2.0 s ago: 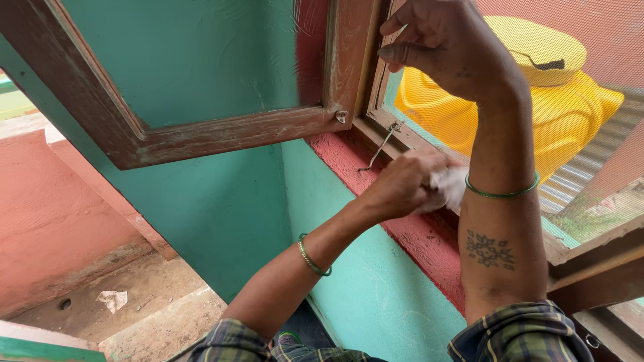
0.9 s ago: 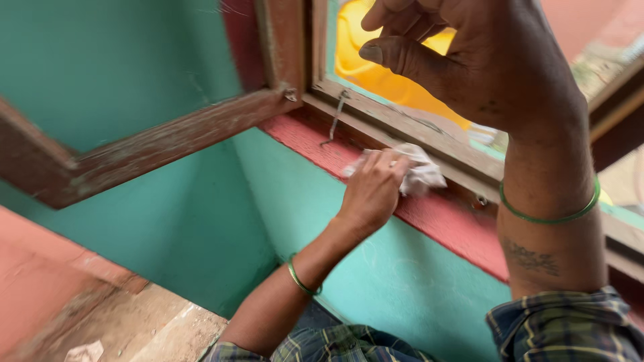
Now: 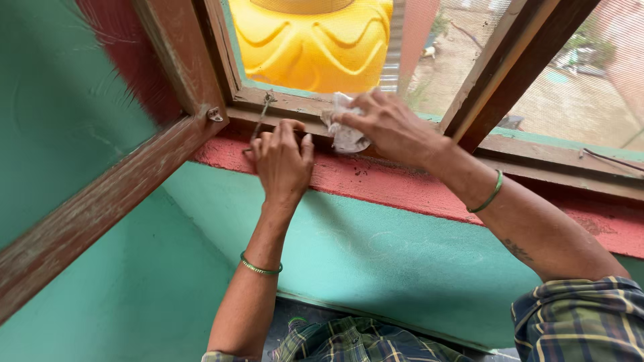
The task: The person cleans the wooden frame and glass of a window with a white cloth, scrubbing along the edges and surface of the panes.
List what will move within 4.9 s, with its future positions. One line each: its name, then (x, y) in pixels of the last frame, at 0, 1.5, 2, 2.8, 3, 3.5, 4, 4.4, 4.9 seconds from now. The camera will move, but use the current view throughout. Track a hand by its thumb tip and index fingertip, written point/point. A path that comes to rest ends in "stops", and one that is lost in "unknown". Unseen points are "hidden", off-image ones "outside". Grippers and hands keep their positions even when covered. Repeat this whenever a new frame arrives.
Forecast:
white cloth: (345, 123) (554, 152) (547, 120) (469, 130) (416, 133) (358, 141) (426, 177) (496, 149) (428, 182)
left hand: (308, 134)/(300, 129) (314, 146)/(293, 120) stops
right hand: (358, 121)/(327, 112) (559, 175)/(586, 166) (563, 130)/(557, 132) (472, 153)/(490, 153) (431, 148)/(425, 137) (371, 171)/(371, 139) (464, 184)/(455, 169) (476, 173)/(495, 147) (452, 209)/(436, 184)

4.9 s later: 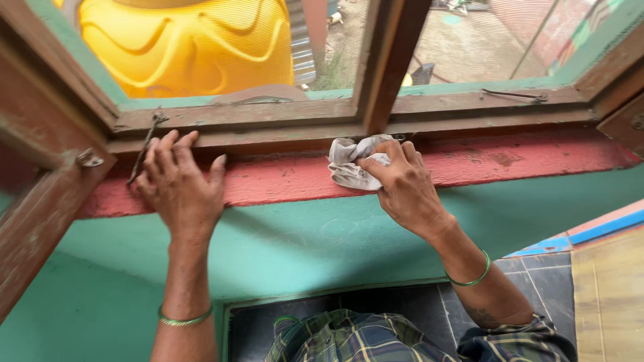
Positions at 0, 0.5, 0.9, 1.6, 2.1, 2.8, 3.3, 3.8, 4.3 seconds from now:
white cloth: (355, 162) (508, 143) (460, 159) (582, 156) (547, 142) (552, 176) (504, 117) (418, 124) (421, 158)
left hand: (225, 159)/(192, 134) (227, 161)/(199, 133) (382, 156)/(357, 110) (384, 153)/(354, 101) (385, 152)/(357, 101) (383, 151)/(356, 100) (385, 146)/(357, 97) (378, 149)/(354, 101) (375, 146)/(354, 101)
right hand: (384, 181)/(363, 162) (530, 165)/(533, 145) (460, 183)/(445, 174) (588, 161)/(588, 145) (557, 134)/(553, 120) (591, 159)/(578, 149) (498, 141)/(501, 117) (425, 137)/(415, 118) (426, 181)/(424, 163)

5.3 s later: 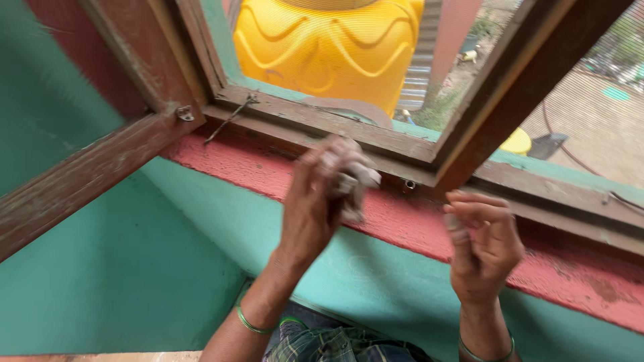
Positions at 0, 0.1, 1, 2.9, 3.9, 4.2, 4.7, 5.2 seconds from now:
white cloth: (348, 178) (319, 158) (349, 153) outside hidden outside outside outside
wooden window shutter with frosted glass: (65, 96) (65, 96) (65, 96) (65, 96) outside outside outside outside
left hand: (358, 197)/(350, 155) (338, 174)/(310, 131) (341, 158)/(349, 137) outside outside outside outside outside
right hand: (445, 221)/(450, 209) (454, 217)/(461, 212) (464, 229)/(474, 226) (313, 235)/(316, 229) unknown

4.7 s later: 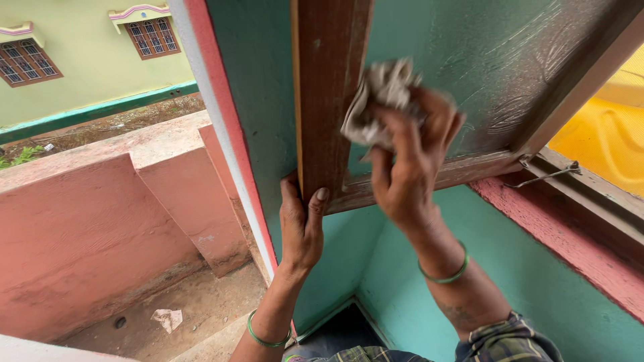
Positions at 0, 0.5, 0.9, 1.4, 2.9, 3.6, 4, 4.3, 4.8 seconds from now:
white cloth: (380, 103) (445, 108) (444, 91) (542, 70) (418, 53) (565, 47) (469, 99) outside (531, 135)
wooden window shutter with frosted glass: (448, 85) (420, 89) (405, 90) (398, 93) (414, 103) (431, 102) (419, 102) (419, 96) (406, 102)
left hand: (321, 189)/(312, 175) (319, 191)/(309, 176) (318, 192)/(303, 177) (316, 191)/(301, 175) (323, 200)/(308, 176) (326, 200)/(311, 174) stops
right hand: (382, 136)/(381, 113) (452, 112)/(470, 95) (425, 129)/(445, 105) (521, 89)/(553, 54) (408, 90)/(414, 40) (541, 64)/(548, 44) (467, 116)/(461, 109) (607, 66)/(607, 67) (531, 151)/(533, 136)

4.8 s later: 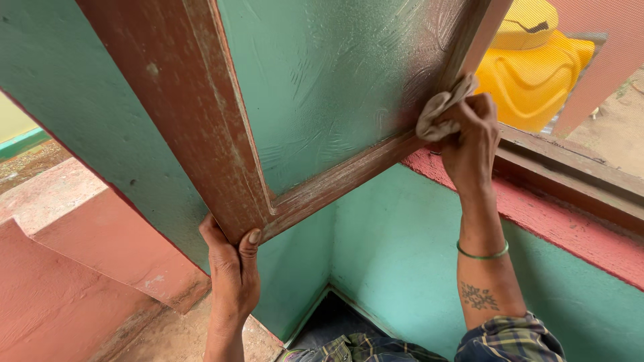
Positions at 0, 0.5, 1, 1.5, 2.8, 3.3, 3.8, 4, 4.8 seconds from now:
white cloth: (443, 111) (458, 139) (294, 223) (371, 152) (232, 171) (291, 184) (289, 167) (307, 161) (410, 39)
wooden window shutter with frosted glass: (312, 101) (315, 106) (313, 110) (323, 114) (333, 101) (334, 102) (331, 103) (336, 100) (329, 107)
right hand: (446, 126)/(444, 112) (455, 151)/(465, 137) (304, 236)/(298, 219) (377, 176)/(362, 162) (257, 199)/(226, 189) (311, 200)/(290, 195) (284, 185)/(298, 161) (307, 174)/(320, 149) (426, 35)/outside

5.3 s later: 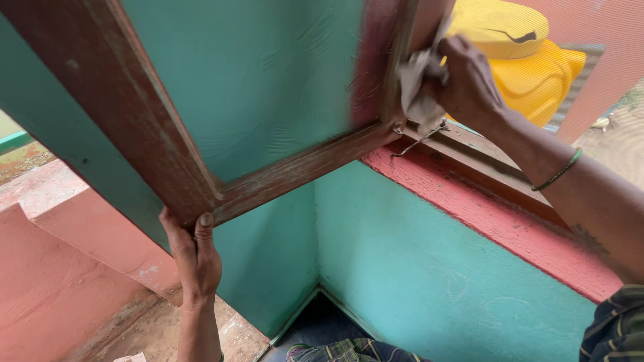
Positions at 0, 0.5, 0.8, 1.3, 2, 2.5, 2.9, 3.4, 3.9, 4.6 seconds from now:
white cloth: (421, 85) (437, 36) (406, 114) (445, 50) (427, 109) (419, 147) (464, 56) (403, 82) (394, 88) (369, 41)
wooden window shutter with frosted glass: (257, 90) (264, 98) (260, 110) (262, 112) (263, 111) (266, 111) (282, 123) stops
left hand: (205, 213)/(181, 193) (200, 211)/(184, 200) (191, 211)/(172, 198) (196, 212)/(184, 202) (195, 211)/(180, 197) (196, 211)/(181, 201) (226, 228)/(180, 220) outside/(385, 325) (461, 316)/(441, 268) (377, 72)/(390, 36)
right hand: (437, 74)/(442, 49) (424, 61)/(434, 22) (404, 121)/(403, 100) (462, 55)/(462, 38) (426, 106)/(423, 83) (417, 133)/(418, 125) (486, 52)/(483, 51) (436, 97)/(418, 90) (409, 91)/(412, 82) (446, 73)/(463, 33)

